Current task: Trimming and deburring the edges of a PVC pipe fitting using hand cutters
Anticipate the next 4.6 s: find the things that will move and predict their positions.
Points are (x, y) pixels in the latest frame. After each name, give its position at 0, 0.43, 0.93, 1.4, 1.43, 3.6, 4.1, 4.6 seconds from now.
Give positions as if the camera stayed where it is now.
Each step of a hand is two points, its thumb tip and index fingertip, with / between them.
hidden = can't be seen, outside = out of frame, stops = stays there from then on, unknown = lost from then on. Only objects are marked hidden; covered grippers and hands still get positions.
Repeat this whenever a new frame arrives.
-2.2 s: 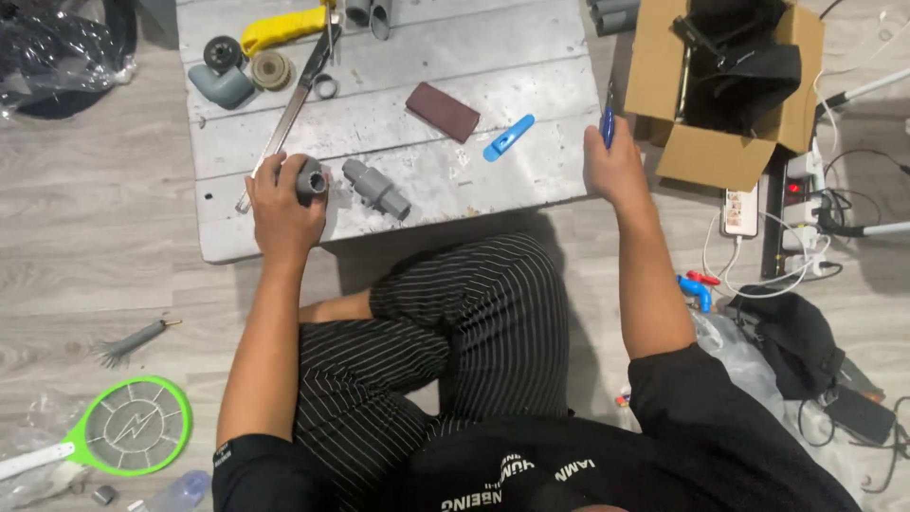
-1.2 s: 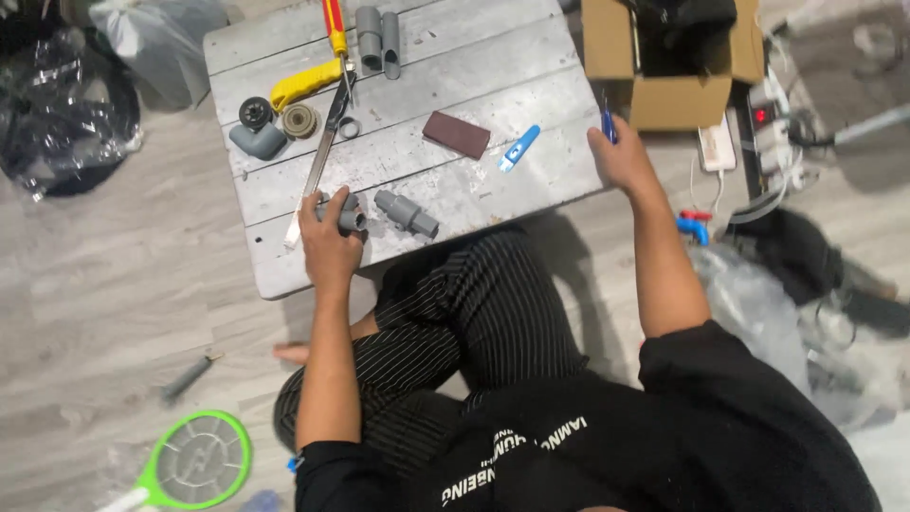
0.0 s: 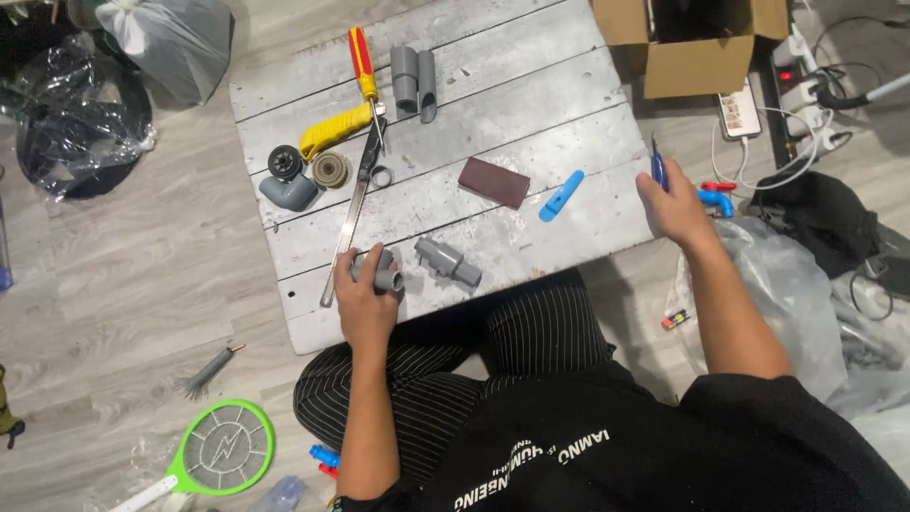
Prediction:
blue-handled cutters: (658, 168) (669, 174) (664, 167) (593, 164) (584, 163) (574, 153) stops
white plank-pattern low table: (444, 164) (449, 132) (430, 167) (422, 220) stops
left hand: (387, 283)/(382, 246) (400, 275)/(386, 246) (402, 279)/(390, 251) (400, 286)/(389, 247) (400, 287)/(390, 247) (404, 278)/(386, 253) stops
right hand: (646, 178)/(651, 163) (654, 187)/(656, 177) (653, 177)/(661, 166) (590, 165)/(609, 136) (581, 163)/(598, 134) unknown

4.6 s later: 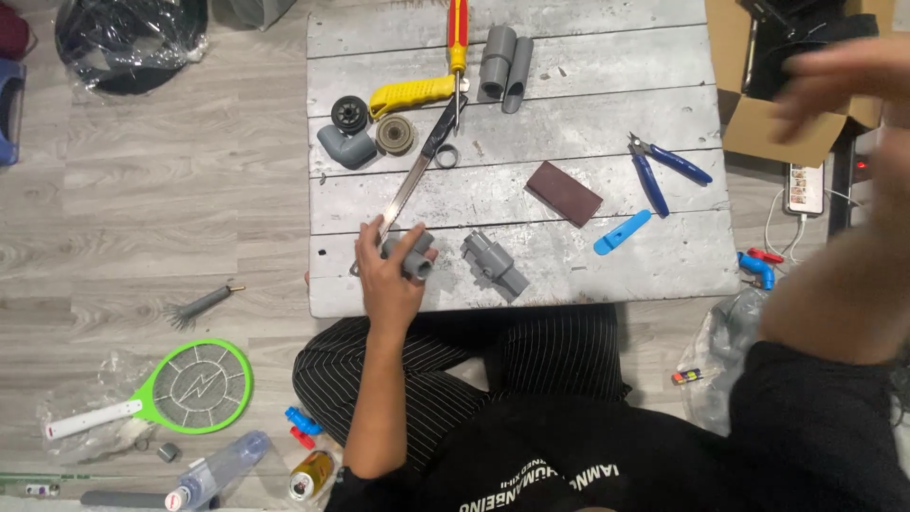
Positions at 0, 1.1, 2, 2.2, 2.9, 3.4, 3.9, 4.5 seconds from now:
gray PVC tee fitting: (411, 257) (474, 126) (473, 137) (475, 145) (475, 143) (479, 139) (482, 144) (487, 147)
blue-handled cutters: (660, 168) (634, 157) (547, 155) (538, 159) (533, 155) (530, 150) (536, 154) (552, 152)
left hand: (436, 254)/(422, 228) (484, 152)/(466, 112) (470, 152)/(461, 126) (472, 154)/(463, 129) (471, 155)/(464, 128) (476, 153)/(467, 129) (479, 156)/(470, 131) (490, 165)/(479, 143)
right hand: (791, 130)/(768, 66) (636, 165)/(614, 124) (536, 175)/(540, 133) (529, 178)/(534, 136) (525, 176)/(522, 147) (536, 167)/(523, 163) (535, 167)/(533, 175) (535, 162)/(542, 151)

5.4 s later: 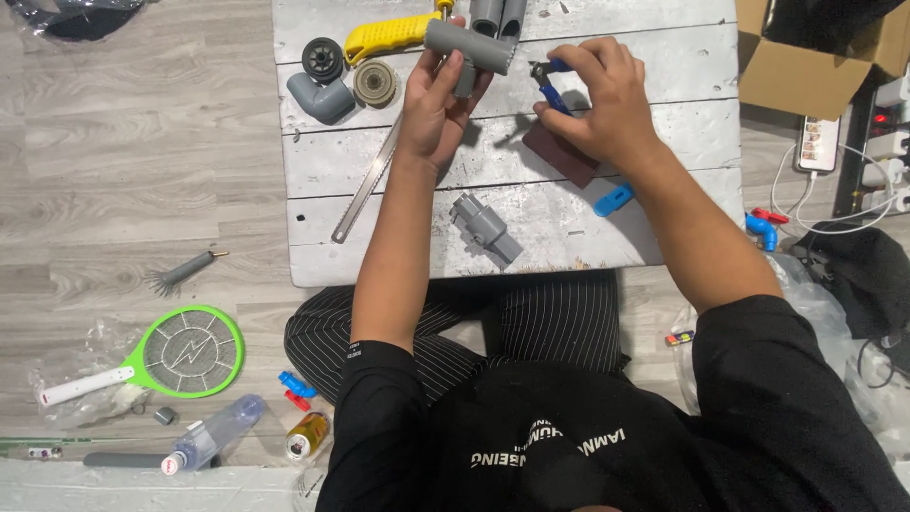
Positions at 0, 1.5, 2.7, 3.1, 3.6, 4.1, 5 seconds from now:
gray PVC tee fitting: (469, 50) (484, 68) (481, 71) (484, 73) (487, 68) (502, 83) (509, 84)
blue-handled cutters: (550, 82) (547, 92) (548, 95) (556, 94) (575, 68) (561, 83) (560, 91)
left hand: (456, 58)/(456, 24) (473, 80)/(474, 43) (474, 83)/(473, 45) (479, 84)/(474, 49) (492, 94)/(473, 53) (503, 97)/(500, 82) (505, 100)/(506, 86)
right hand: (540, 107)/(551, 54) (529, 124)/(546, 84) (543, 117)/(557, 92) (553, 111)/(563, 88) (567, 95)/(577, 36) (554, 103)/(562, 61) (550, 104)/(564, 72)

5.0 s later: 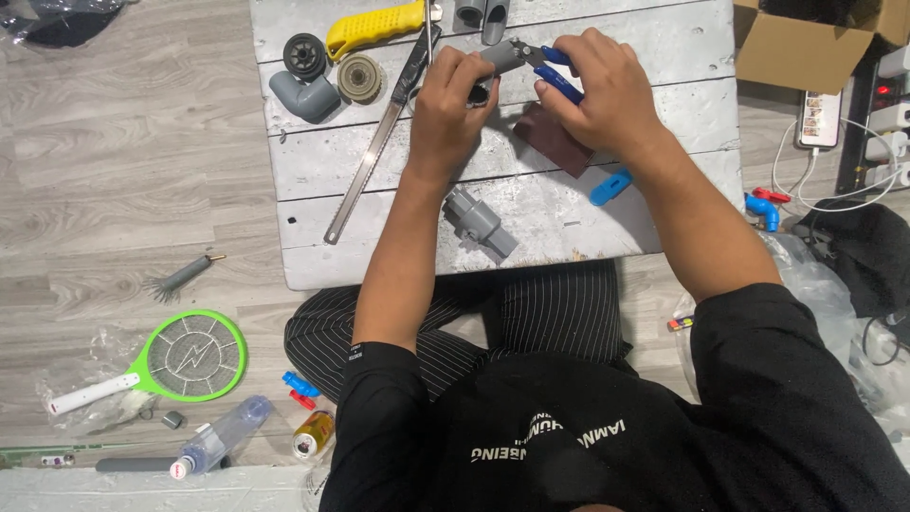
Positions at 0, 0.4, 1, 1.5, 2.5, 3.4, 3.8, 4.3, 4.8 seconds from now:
right hand: (540, 83)/(554, 48) (538, 79)/(557, 60) (540, 90)/(549, 54) (540, 91)/(554, 61) (553, 76)/(565, 40) (536, 100)/(553, 50) (539, 101)/(556, 52) (546, 96)/(554, 71) (538, 95)/(549, 56)

